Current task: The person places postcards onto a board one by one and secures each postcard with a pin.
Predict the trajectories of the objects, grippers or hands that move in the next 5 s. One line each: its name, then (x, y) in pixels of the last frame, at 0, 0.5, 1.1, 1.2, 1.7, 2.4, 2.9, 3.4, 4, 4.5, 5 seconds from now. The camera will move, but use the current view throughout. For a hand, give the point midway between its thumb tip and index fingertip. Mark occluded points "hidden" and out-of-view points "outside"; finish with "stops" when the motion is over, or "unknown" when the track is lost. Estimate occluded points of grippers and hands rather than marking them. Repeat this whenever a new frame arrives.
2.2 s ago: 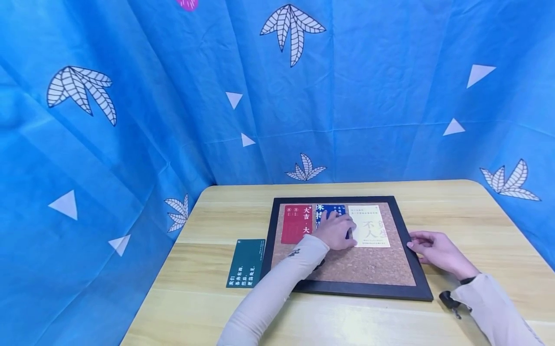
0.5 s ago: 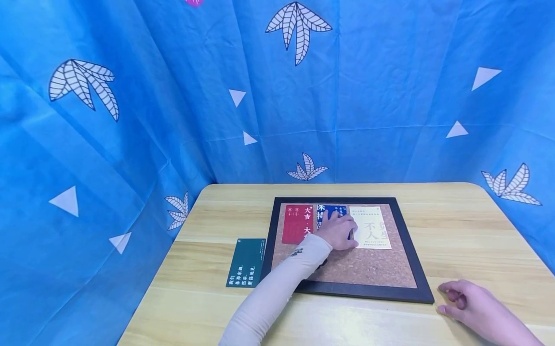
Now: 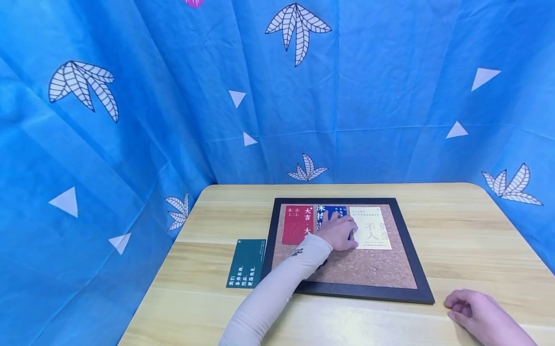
small metal thumbtack: hidden hidden (453, 310) (452, 308) (450, 295) (437, 273) (436, 260) (434, 259) (436, 259) (434, 251) (430, 240)
right hand: (446, 313) (454, 323) (453, 315) (452, 311) (448, 295) (436, 275) (436, 263) (433, 259) (436, 258) (434, 251) (430, 241)

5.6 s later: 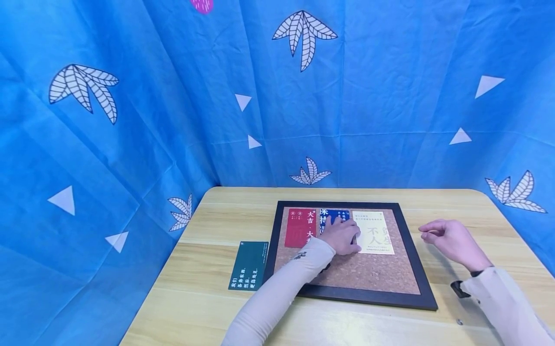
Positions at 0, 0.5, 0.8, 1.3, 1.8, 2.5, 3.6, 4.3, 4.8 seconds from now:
small metal thumbtack: (421, 233) (413, 224) (406, 218) (398, 213) (389, 210) (382, 212) (379, 214) (378, 214) hidden
right hand: (419, 235) (409, 226) (403, 221) (396, 214) (386, 210) (382, 214) (379, 217) (378, 216) (382, 219)

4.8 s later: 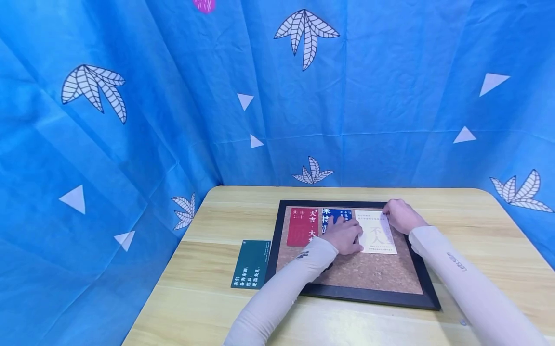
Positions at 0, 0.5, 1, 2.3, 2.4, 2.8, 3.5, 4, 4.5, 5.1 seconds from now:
right hand: (384, 218) (384, 217) (387, 219) (383, 218) (383, 218) (385, 221) (388, 217) (409, 229) (414, 241) (414, 245)

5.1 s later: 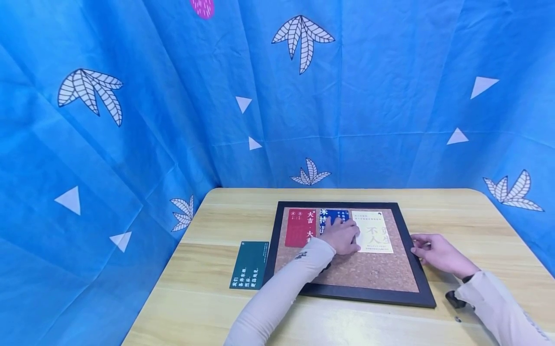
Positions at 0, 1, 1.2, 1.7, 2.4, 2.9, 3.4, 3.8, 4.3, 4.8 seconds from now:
left hand: (357, 243) (354, 231) (346, 225) (309, 220) (256, 234) (236, 248) (239, 261) (241, 267) (239, 264) (230, 253)

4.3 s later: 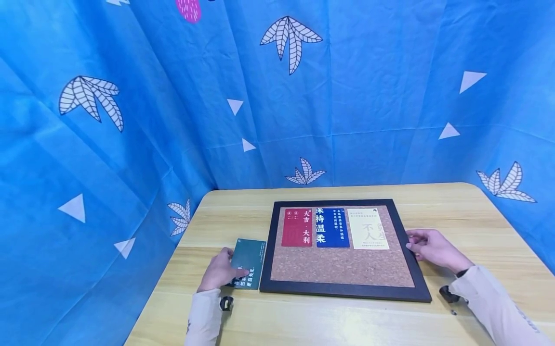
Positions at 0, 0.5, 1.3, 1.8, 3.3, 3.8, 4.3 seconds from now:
dark green postcard: (246, 264) (243, 258) (240, 250) (244, 243) (277, 231) (292, 231) (305, 237)
left hand: (236, 264) (227, 254) (221, 248) (225, 240) (260, 222) (277, 220) (291, 224)

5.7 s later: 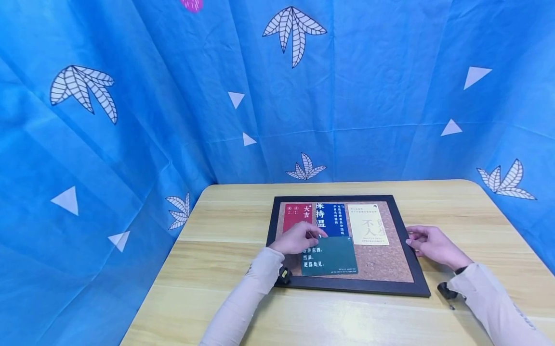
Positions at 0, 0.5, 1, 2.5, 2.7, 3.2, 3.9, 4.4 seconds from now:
left hand: (321, 241) (323, 244) (323, 250) (315, 266) (316, 266) (315, 267) (308, 264) (305, 264)

